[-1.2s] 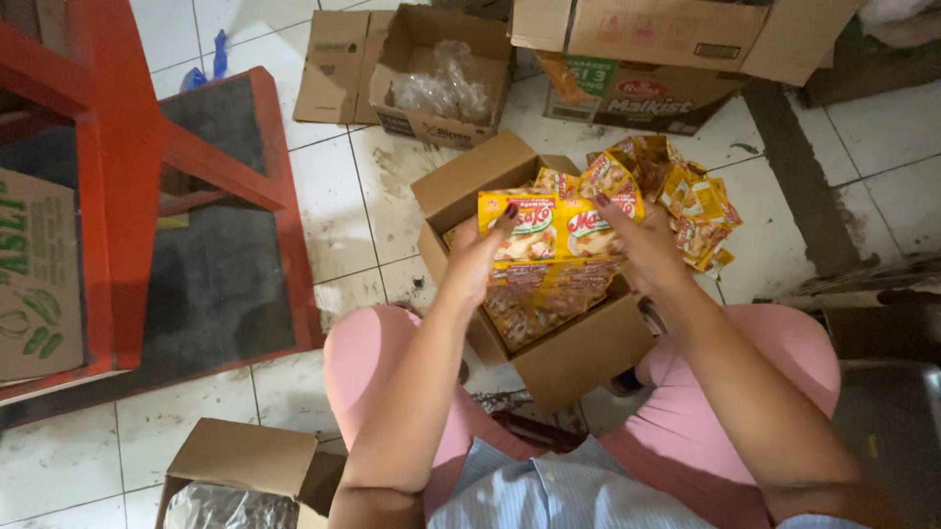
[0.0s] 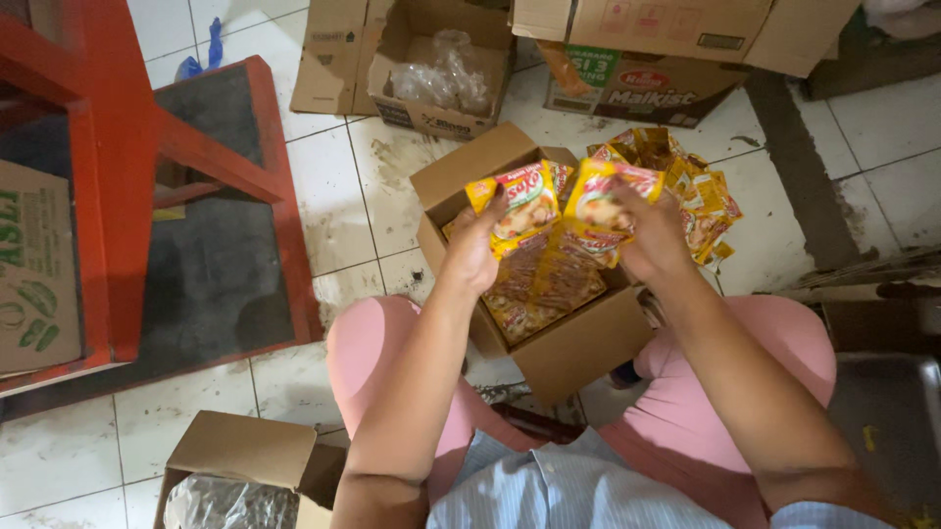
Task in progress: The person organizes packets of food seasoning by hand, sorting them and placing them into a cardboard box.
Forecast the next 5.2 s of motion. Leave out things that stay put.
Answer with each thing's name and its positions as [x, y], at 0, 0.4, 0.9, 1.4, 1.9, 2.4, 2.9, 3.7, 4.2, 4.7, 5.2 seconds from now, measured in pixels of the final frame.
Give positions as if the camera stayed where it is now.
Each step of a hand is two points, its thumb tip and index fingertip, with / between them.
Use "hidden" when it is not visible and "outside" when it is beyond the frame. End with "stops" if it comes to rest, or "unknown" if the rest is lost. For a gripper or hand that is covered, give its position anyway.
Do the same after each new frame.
yellow Masako seasoning packet strip: [559, 220] [562, 203] [554, 212] [556, 224] [561, 199] [556, 227] [561, 200] [555, 212] [559, 223] stops
left hand: [503, 195]/[521, 187] [489, 216]/[496, 177] [505, 197]/[516, 190] [501, 196]/[510, 191] [467, 195]/[470, 164] [507, 199]/[510, 188] [464, 203]/[477, 177] [480, 189]/[490, 190] [518, 206]/[521, 195] [495, 194]/[494, 194] [493, 188]/[507, 181]
right hand: [614, 183]/[610, 177] [624, 215]/[616, 192] [606, 199]/[596, 189] [602, 185]/[595, 182] [616, 212]/[605, 181] [597, 193]/[595, 191] [694, 186]/[643, 155] [616, 182]/[627, 184] [590, 208]/[588, 185] [598, 197]/[596, 194] [612, 193]/[601, 182]

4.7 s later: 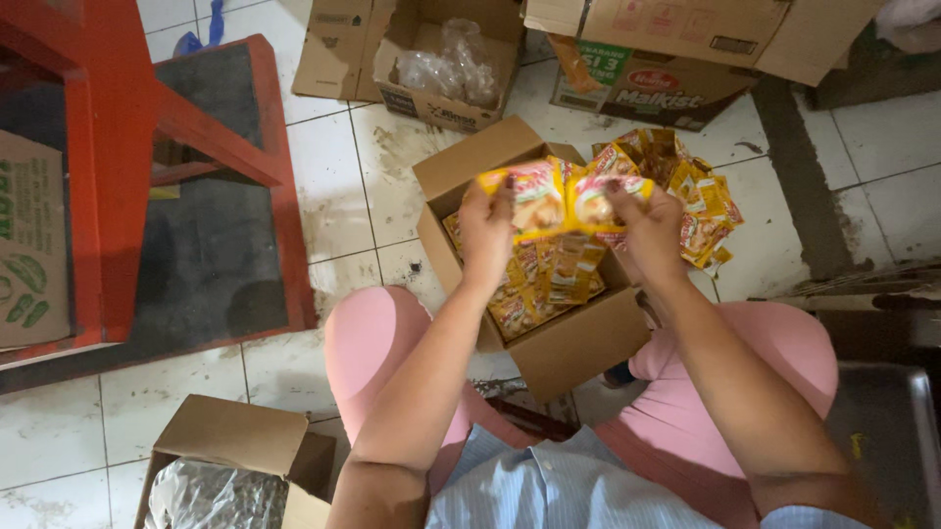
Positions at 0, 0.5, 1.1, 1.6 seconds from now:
yellow Masako seasoning packet strip: [566, 209] [568, 216] [567, 219] [589, 222]
left hand: [508, 187]/[506, 187] [507, 181]/[520, 174] [517, 180]/[518, 185] [491, 171]/[498, 168]
right hand: [611, 194]/[609, 192] [626, 191]/[616, 179] [614, 187]/[607, 194] [672, 164]/[666, 161]

